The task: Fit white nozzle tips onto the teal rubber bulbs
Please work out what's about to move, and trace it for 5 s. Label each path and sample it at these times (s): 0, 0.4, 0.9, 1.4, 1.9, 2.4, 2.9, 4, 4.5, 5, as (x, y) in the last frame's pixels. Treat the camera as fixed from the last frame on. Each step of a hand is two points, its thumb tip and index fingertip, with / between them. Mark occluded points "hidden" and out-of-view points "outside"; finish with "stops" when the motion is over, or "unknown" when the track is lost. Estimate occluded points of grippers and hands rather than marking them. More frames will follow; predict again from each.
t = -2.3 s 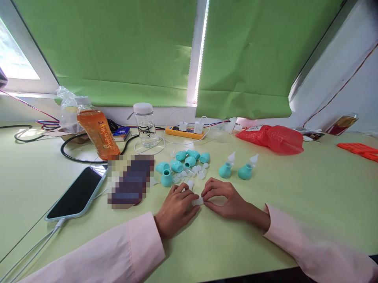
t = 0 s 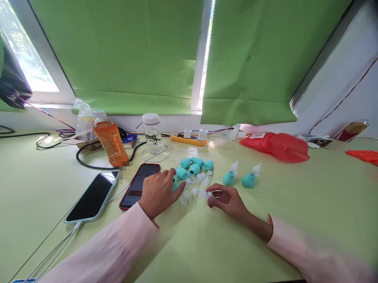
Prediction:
teal rubber bulb: (175, 185) (175, 183) (211, 213) (202, 208) (202, 210) (202, 208) (205, 211) (198, 206) (197, 208) (200, 211)
clear plastic connector tube: (210, 195) (211, 195) (216, 194) (217, 202) (216, 208) (214, 205) (220, 204) (209, 200) (209, 203) (210, 206)
white nozzle tip: hidden hidden hidden hidden hidden hidden hidden (211, 184) (215, 201) (215, 205)
left hand: (183, 182)/(175, 179) (179, 185)/(177, 184) (213, 222)/(215, 209) (210, 214)/(211, 202) (216, 215)/(212, 208) (216, 216)/(212, 207) (216, 214)/(214, 208) (208, 207)/(207, 199) (210, 207)/(208, 203) (211, 211)/(210, 206)
right hand: (209, 201)/(206, 194) (210, 199)/(209, 194) (221, 190)/(216, 190) (221, 209)/(216, 200) (220, 214)/(212, 205) (214, 208)/(211, 206) (219, 187)/(217, 196) (213, 187)/(210, 181) (221, 207)/(215, 201) (219, 210)/(218, 211)

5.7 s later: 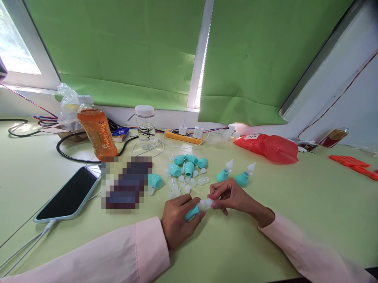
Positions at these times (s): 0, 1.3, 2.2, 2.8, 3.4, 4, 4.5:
teal rubber bulb: (191, 212) (218, 166) stops
clear plastic connector tube: (202, 205) hidden (223, 158) stops
white nozzle tip: (209, 203) (224, 154) stops
clear plastic connector tube: hidden (174, 195) hidden hidden hidden (181, 215) (181, 207)
left hand: (203, 209)/(203, 203) (204, 227)/(201, 226) (195, 200)/(196, 186) (196, 208)/(194, 209) (185, 214)/(187, 212) (179, 219)/(182, 212) (178, 212)/(182, 205)
right hand: (211, 207)/(208, 202) (214, 156)/(212, 152) (201, 192)/(199, 195) (199, 186)/(197, 183) (199, 185)/(193, 182) (193, 195)/(188, 194) (185, 185)/(184, 184)

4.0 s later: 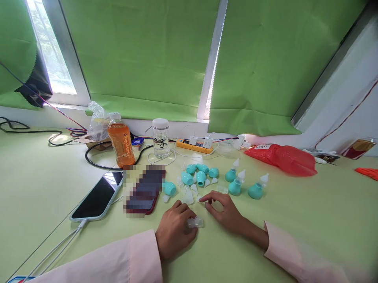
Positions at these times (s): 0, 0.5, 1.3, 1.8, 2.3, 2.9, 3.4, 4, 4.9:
clear plastic connector tube: (196, 223) (194, 215) (202, 210) (201, 211) (201, 211) (201, 211) (201, 211) (205, 211) (204, 213)
left hand: (193, 227)/(196, 220) (192, 220)/(195, 213) (202, 215)/(203, 208) (202, 215)/(204, 209) (203, 216)/(204, 209) (203, 216)/(204, 210) (202, 215)/(204, 210) (203, 215)/(208, 209) (203, 217)/(208, 210)
right hand: (206, 204)/(201, 202) (198, 194)/(197, 193) (210, 209)/(205, 208) (210, 212)/(204, 207) (210, 212)/(204, 209) (210, 213)/(203, 208) (210, 215)/(203, 212) (214, 204)/(208, 196) (205, 184)/(205, 176)

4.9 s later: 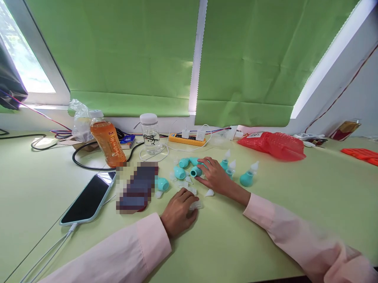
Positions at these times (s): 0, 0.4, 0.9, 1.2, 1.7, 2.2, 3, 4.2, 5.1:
teal rubber bulb: (197, 171) (213, 200) (213, 203) (214, 205) (214, 209) (214, 208) (217, 213) (221, 199) (218, 205)
clear plastic connector tube: (197, 205) (192, 194) (198, 199) (198, 202) (198, 206) (199, 207) (202, 213) (216, 189) (210, 197)
left hand: (196, 209)/(201, 202) (191, 199)/(196, 188) (199, 198)/(196, 194) (200, 201)/(199, 196) (203, 207)/(200, 201) (205, 210)/(202, 206) (206, 218)/(208, 211) (191, 195)/(197, 184) (188, 187)/(191, 186)
right hand: (197, 178)/(197, 169) (209, 207)/(210, 196) (209, 210)/(208, 202) (210, 208)/(208, 200) (210, 211)/(209, 211) (207, 225)/(208, 212) (213, 226)/(207, 216) (217, 195)/(215, 197) (211, 202)/(210, 205)

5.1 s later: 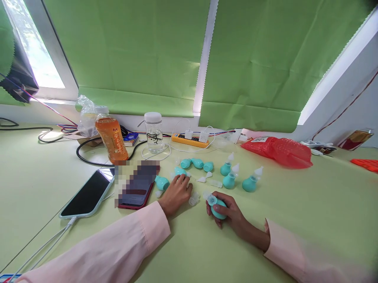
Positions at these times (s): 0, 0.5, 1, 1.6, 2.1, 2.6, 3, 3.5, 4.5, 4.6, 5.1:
teal rubber bulb: (219, 209) (220, 208) (220, 212) (219, 215) (218, 215) (231, 201) (237, 193) (226, 191) (225, 191) stops
clear plastic connector tube: (211, 200) (206, 199) (204, 203) (203, 206) (203, 206) (214, 192) (235, 180) (233, 184) (229, 183) stops
white nozzle tip: hidden (195, 193) (194, 196) (195, 201) (195, 201) (206, 187) (234, 172) (238, 179) (231, 177) stops
left hand: (188, 188)/(191, 187) (196, 194)/(196, 190) (197, 198)/(196, 194) (197, 204)/(197, 200) (198, 204)/(197, 202) (201, 200)/(199, 184) (192, 206)/(198, 204) (190, 203)/(194, 200) stops
right hand: (212, 206)/(211, 208) (209, 209)/(207, 208) (208, 213)/(206, 208) (209, 217)/(205, 206) (207, 216)/(204, 206) (220, 200)/(221, 192) (233, 186)/(239, 173) (229, 187)/(234, 173) (230, 187)/(228, 170) (230, 187)/(228, 171) (219, 197)/(208, 194)

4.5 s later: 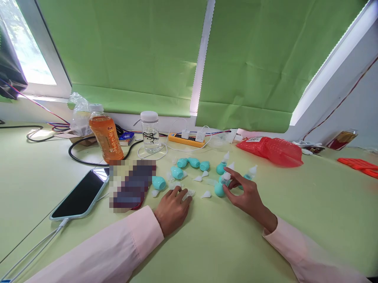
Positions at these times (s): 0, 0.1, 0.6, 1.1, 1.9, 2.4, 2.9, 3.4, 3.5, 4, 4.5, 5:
clear plastic connector tube: (190, 194) (190, 194) (189, 195) (186, 197) (189, 203) (188, 203) (188, 203) (189, 203) (189, 203) (188, 204) (191, 203) (192, 207)
left hand: (186, 203)/(191, 200) (186, 203)/(191, 200) (187, 202)/(191, 198) (185, 204)/(187, 204) (187, 209)/(190, 200) (188, 210)/(192, 201) stops
right hand: (226, 186)/(224, 169) (226, 186)/(224, 169) (215, 196)/(205, 192) (194, 188)/(191, 187) (196, 203)/(192, 203) (196, 206)/(191, 204) (195, 206)/(191, 204) (197, 205)/(190, 197) (197, 206)/(189, 199) (196, 208)/(188, 205) (200, 202)/(191, 193) (205, 191)/(193, 178)

